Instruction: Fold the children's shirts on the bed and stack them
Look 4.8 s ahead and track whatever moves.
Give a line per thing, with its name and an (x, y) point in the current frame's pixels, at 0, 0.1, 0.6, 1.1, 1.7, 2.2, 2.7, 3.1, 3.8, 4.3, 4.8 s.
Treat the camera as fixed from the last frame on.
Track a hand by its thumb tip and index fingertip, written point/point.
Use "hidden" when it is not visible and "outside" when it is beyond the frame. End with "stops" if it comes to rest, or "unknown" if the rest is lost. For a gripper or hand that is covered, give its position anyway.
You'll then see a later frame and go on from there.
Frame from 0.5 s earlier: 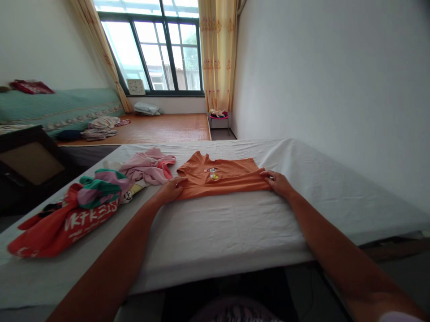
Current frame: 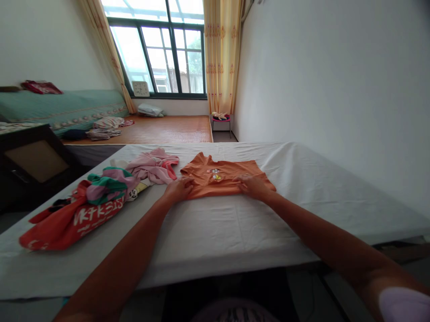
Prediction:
left hand: (193, 186)/(195, 181) (192, 187)/(195, 180) (186, 182)/(190, 176) (192, 170)/(192, 169) (207, 158)/(207, 157) (200, 187)/(201, 182) (191, 159)/(193, 158) (199, 154)/(198, 152) (204, 161)/(207, 153) (199, 149)/(199, 152) (189, 169)/(189, 170)
right hand: (237, 183)/(232, 180) (224, 180)/(222, 175) (212, 173)/(211, 167) (245, 173)/(245, 168) (250, 169)/(248, 166) (258, 173)/(251, 168) (260, 161)/(260, 161) (258, 162)/(258, 160) (255, 164)/(255, 162) (258, 163)/(259, 161) (268, 166)/(264, 165)

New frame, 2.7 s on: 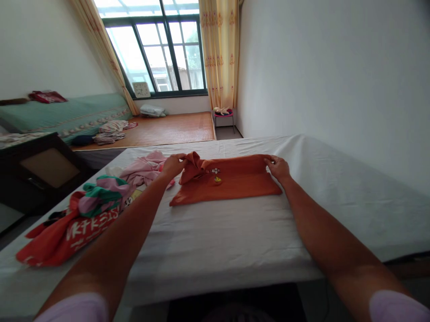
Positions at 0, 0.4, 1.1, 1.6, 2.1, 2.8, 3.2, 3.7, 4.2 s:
left hand: (188, 162)/(190, 161) (197, 155)/(196, 153) (204, 162)/(206, 153) (196, 151)/(197, 154) (185, 174)/(186, 175) (185, 178)/(188, 180) (182, 192)/(190, 184) (194, 185)/(194, 191) (185, 182)/(183, 173)
right hand: (264, 160)/(263, 159) (261, 161)/(261, 159) (258, 163)/(258, 161) (262, 162)/(263, 160) (273, 165)/(268, 163) (268, 172)/(260, 171) (264, 168)/(256, 168) (256, 177)/(250, 179) (255, 178)/(248, 179)

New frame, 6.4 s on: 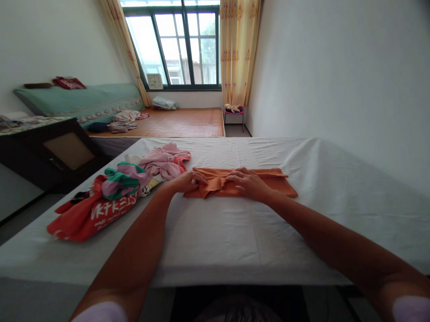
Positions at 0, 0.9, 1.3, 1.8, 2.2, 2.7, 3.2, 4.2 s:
left hand: (197, 186)/(208, 186) (203, 176)/(204, 177) (206, 172)/(207, 174) (204, 176)/(207, 172) (204, 175)/(206, 172) (210, 169)/(211, 172) (216, 180)/(218, 174) (218, 183)/(222, 177)
right hand: (236, 185)/(226, 179) (227, 185)/(223, 178) (224, 183)/(225, 176) (227, 180)/(228, 182) (227, 183)/(228, 187) (228, 182)/(221, 180) (222, 191)/(220, 181) (244, 176)/(244, 172)

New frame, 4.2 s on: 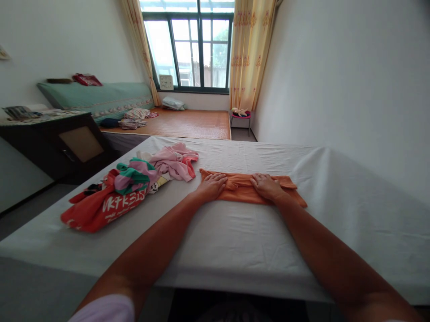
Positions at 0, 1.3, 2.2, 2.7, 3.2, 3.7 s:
orange cartoon-print T-shirt: (247, 189) (247, 190) (251, 189) (242, 188) (220, 188) (217, 186)
left hand: (226, 185)/(229, 180) (226, 186)/(229, 180) (224, 187)/(229, 181) (208, 171)/(216, 168) (205, 164)/(208, 170) (207, 173)/(213, 164)
right hand: (252, 180)/(252, 177) (241, 184)/(240, 177) (286, 183)/(295, 184) (271, 175)/(274, 179) (201, 171)/(206, 175) (218, 177)/(216, 175)

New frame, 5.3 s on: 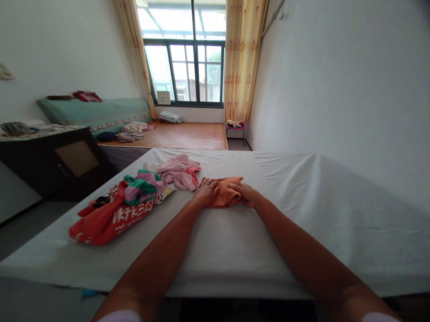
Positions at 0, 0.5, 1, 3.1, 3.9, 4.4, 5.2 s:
orange cartoon-print T-shirt: (222, 192) (282, 195) (359, 199) stops
pink T-shirt with coral collar: (179, 173) (179, 173) (179, 173) (255, 185) (247, 191) stops
left hand: (219, 187)/(219, 184) (215, 184)/(216, 180) (219, 191)/(221, 186) (233, 186)/(236, 181) (230, 182)/(227, 183) (209, 179)/(208, 181) (205, 175)/(204, 176)

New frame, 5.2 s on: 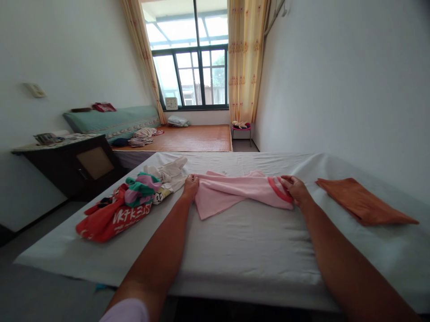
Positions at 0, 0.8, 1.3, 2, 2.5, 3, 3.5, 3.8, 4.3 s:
pink T-shirt with coral collar: (241, 191) (237, 191) (237, 192) (246, 190) (236, 153) (229, 199) (226, 200) (229, 203) (234, 191)
left hand: (200, 177)/(199, 178) (206, 184)/(206, 182) (207, 193)/(204, 183) (186, 182)/(187, 173) (189, 134)/(187, 126) (183, 210)/(185, 203) (179, 219)/(184, 214) (179, 224)/(182, 222) (197, 183)/(194, 179)
right hand: (278, 180)/(281, 178) (268, 191)/(265, 186) (273, 191)/(267, 180) (298, 172)/(292, 162) (285, 125)/(287, 120) (288, 187)/(284, 184) (275, 238)/(263, 238) (283, 242)/(283, 245) (271, 183)/(268, 185)

